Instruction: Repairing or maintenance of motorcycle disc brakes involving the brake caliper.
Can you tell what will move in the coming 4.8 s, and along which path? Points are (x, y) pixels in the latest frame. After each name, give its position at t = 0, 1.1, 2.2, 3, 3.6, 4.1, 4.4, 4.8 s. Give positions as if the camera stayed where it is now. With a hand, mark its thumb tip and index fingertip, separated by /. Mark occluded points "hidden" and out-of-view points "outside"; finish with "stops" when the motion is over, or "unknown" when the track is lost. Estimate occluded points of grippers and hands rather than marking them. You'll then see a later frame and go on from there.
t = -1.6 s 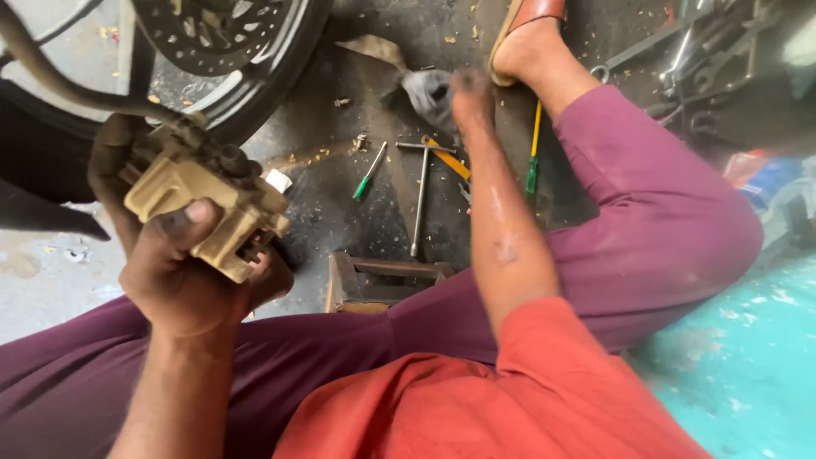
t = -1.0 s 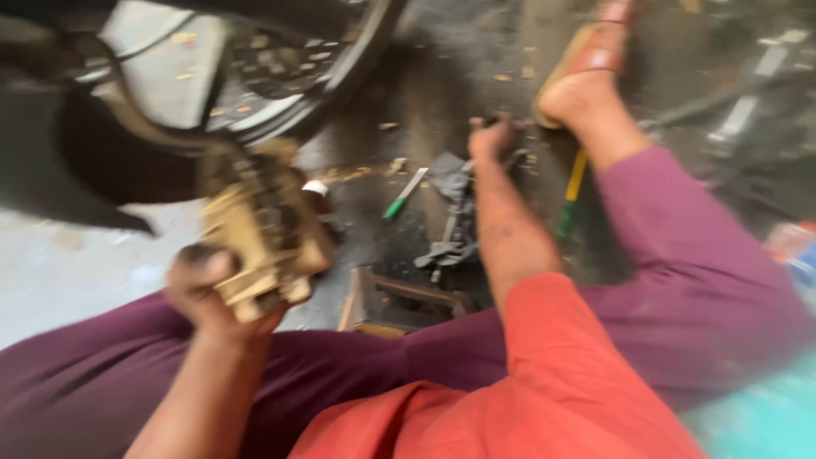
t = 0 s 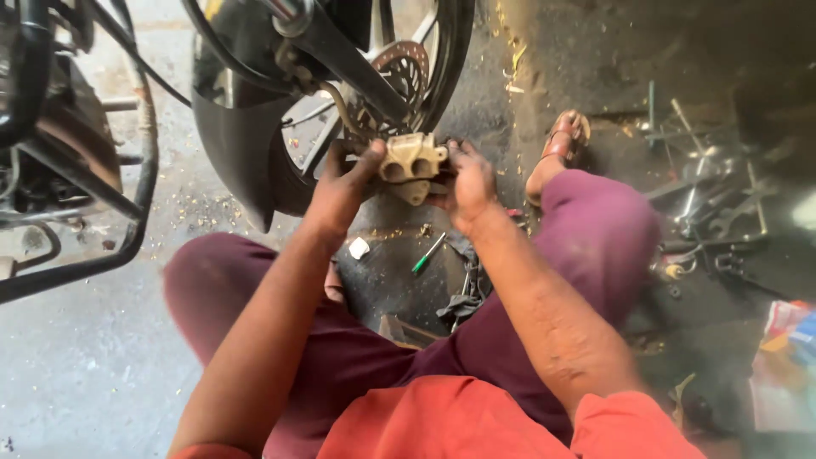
gold brake caliper: (411, 166) (369, 179) (372, 171) (357, 168) (348, 173) (356, 170) (362, 168) (363, 165)
small metal pin: hidden hidden (432, 143) (394, 143) (391, 160) (406, 164) (430, 157) (430, 158)
left hand: (368, 146)/(362, 145) (373, 195)/(362, 136) (355, 192)/(358, 140) (327, 194)/(334, 136) (370, 176)/(367, 123) (372, 154)/(385, 122) (364, 186)/(371, 146) (367, 184)/(370, 141)
right hand: (450, 144)/(436, 144) (377, 182)/(372, 169) (441, 144)/(436, 134) (408, 137)/(399, 129) (408, 172)/(401, 150) (424, 169)/(419, 158) (443, 162)/(441, 154) (443, 162)/(444, 155)

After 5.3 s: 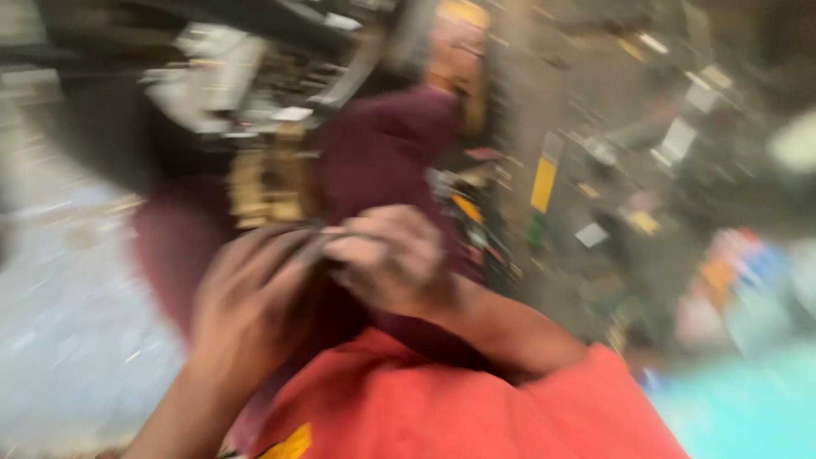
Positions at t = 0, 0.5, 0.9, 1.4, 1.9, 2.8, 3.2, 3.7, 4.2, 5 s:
gold brake caliper: (272, 185) (272, 185) (258, 210) (266, 162) (252, 208) (248, 136) (318, 145) (342, 136) (324, 184) (293, 111)
grey rag: (490, 211) (490, 211) (490, 211) (456, 206) (552, 209) stops
red-handled pliers: (493, 255) (493, 255) (493, 255) (493, 255) (487, 239) (488, 238) hidden hidden hidden hidden
left hand: (312, 284)/(323, 234) (327, 226)/(341, 218) (223, 182)/(242, 178) (348, 214)/(285, 182) (274, 227)/(224, 146) (289, 167)/(298, 139) (323, 218)/(273, 137) (318, 238)/(253, 148) (295, 279)/(261, 169) (314, 171)/(317, 121)
right hand: (340, 254)/(337, 245) (372, 260)/(371, 237) (459, 192)/(462, 187) (446, 237)/(454, 229) (470, 265)/(494, 242) (482, 255)/(498, 239) (517, 226)/(531, 219) (566, 253)/(571, 239) (527, 237)/(535, 221) (505, 231)/(516, 211)

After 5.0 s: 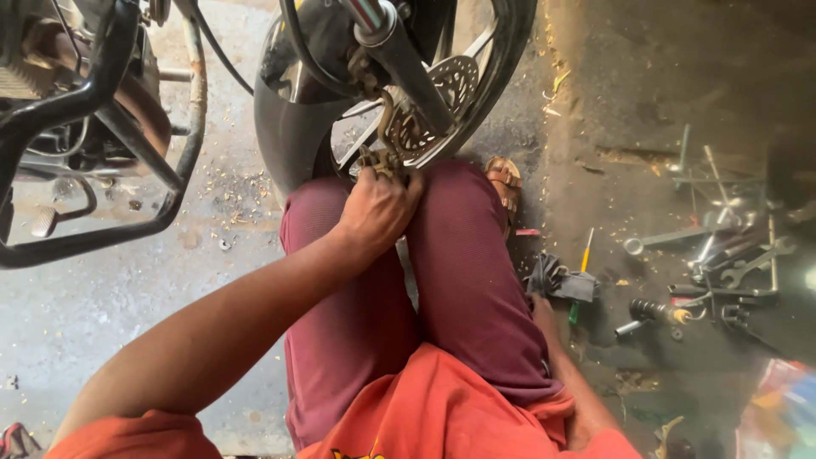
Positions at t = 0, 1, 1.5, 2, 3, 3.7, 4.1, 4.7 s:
gold brake caliper: (381, 167) (404, 197) (419, 193) (415, 181) (407, 190) (404, 182) (387, 186) (378, 196)
left hand: (398, 199)/(410, 167) (407, 242)/(384, 177) (402, 243)/(379, 184) (411, 235)/(375, 180) (392, 244)/(372, 186) (384, 235)/(368, 174) (346, 232)/(348, 213) (338, 244)/(347, 217)
right hand: (516, 307)/(527, 291) (530, 294)/(540, 287) (526, 296)/(535, 283) (524, 294)/(532, 280) (527, 296)/(529, 285) (519, 264)/(510, 268) (527, 267)/(532, 260) (584, 218)/(568, 193)

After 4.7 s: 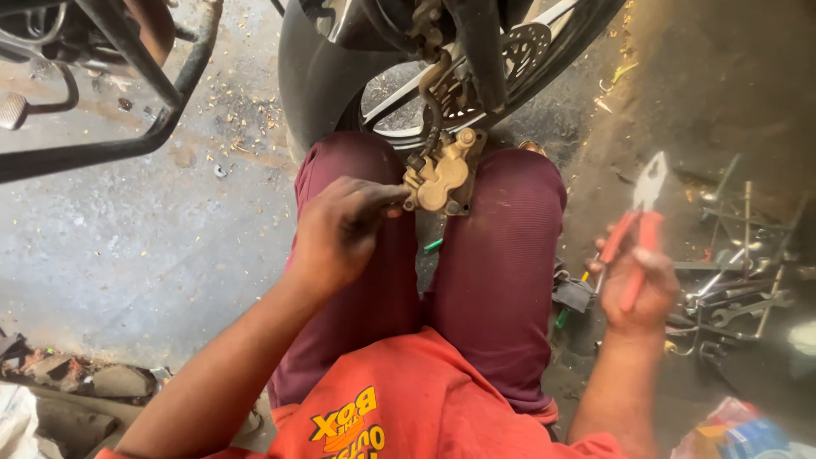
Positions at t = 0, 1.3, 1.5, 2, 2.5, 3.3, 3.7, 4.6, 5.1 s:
gold brake caliper: (442, 175) (422, 167) (422, 168) (414, 165) (412, 162) (403, 165) (400, 162) (408, 166) (400, 161)
red-handled pliers: (640, 219) (452, 236) (457, 232) (465, 223) (452, 229) (472, 220) (465, 221) (477, 220) (455, 225)
left hand: (380, 215)/(402, 190) (387, 215)/(362, 151) (384, 215)/(365, 154) (377, 202)/(375, 191) (379, 204)/(376, 173) (367, 201)/(364, 190) (370, 200)/(369, 191) (373, 196)/(371, 173) (375, 202)/(375, 188)
right hand: (644, 253)/(631, 219) (434, 284)/(426, 233) (441, 284)/(431, 220) (455, 281)/(456, 213) (450, 280)/(447, 215) (462, 277)/(468, 209) (456, 278)/(460, 209) (458, 274)/(475, 209) (447, 286)/(453, 215)

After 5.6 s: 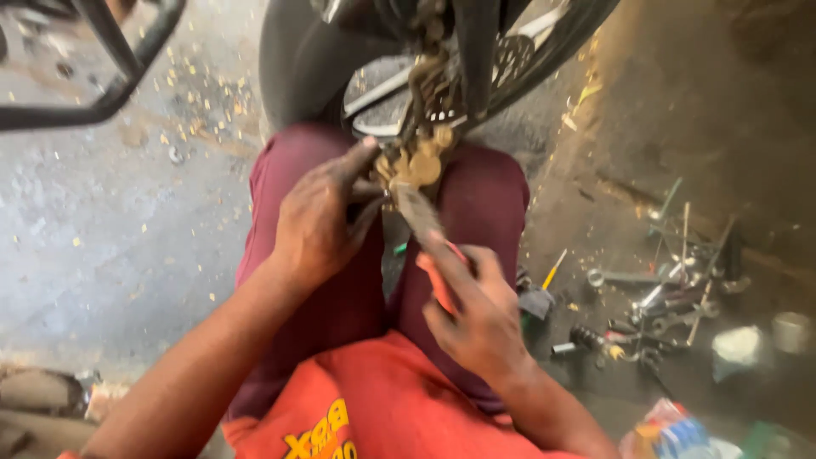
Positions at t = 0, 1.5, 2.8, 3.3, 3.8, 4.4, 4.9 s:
gold brake caliper: (413, 163) (527, 136) (460, 177) (424, 137) (422, 183) (451, 200) (461, 194)
red-handled pliers: (427, 240) hidden (457, 309) stops
left hand: (379, 196)/(366, 134) (436, 195)/(446, 157) (468, 128)/(477, 124) (459, 159)/(395, 109) (413, 133)/(403, 123) (447, 142)/(476, 158) (432, 138)/(462, 143)
right hand: (439, 292)/(437, 234) (570, 161)/(494, 112) (459, 220)/(479, 110) (422, 202)/(452, 132) (455, 172)/(403, 170) (464, 236)/(483, 232) (464, 243)/(477, 237)

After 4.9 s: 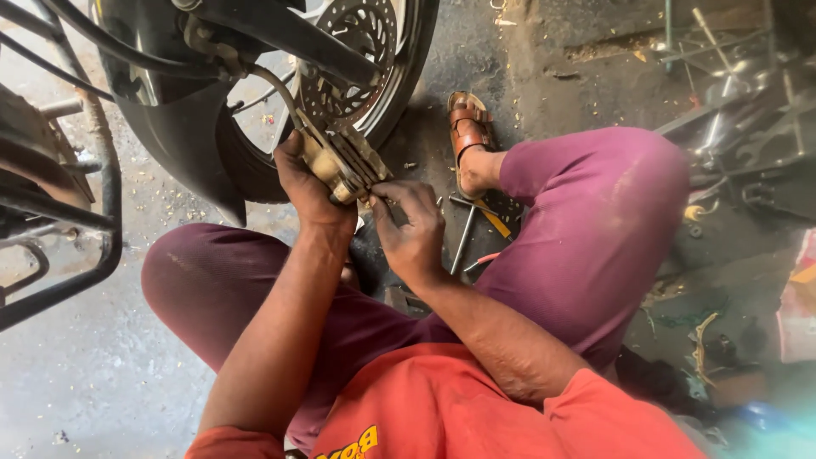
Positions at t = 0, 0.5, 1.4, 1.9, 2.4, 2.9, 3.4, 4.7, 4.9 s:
gold brake caliper: (344, 163) (352, 170) (350, 167) (356, 167) (359, 154) (365, 149) (357, 149) (372, 140) (375, 141)
small green-handled screwdriver: (422, 217) (422, 217) (422, 217) (422, 217) (433, 137) (385, 169) (410, 154) (415, 184) (418, 178)
left hand: (289, 137)/(319, 122) (301, 154)/(334, 132) (315, 152)/(340, 140) (361, 145)/(344, 127) (333, 141)/(355, 125) (349, 135)/(354, 107) (349, 133)/(354, 102) (342, 102)/(381, 119) (351, 110)/(372, 115)
right hand: (376, 201)/(379, 188) (365, 182)/(380, 148) (379, 188)/(359, 158) (435, 175)/(433, 166) (440, 157)/(442, 139) (396, 198)/(393, 170) (413, 165)/(408, 145) (424, 211)/(423, 181) (426, 199)/(427, 175)

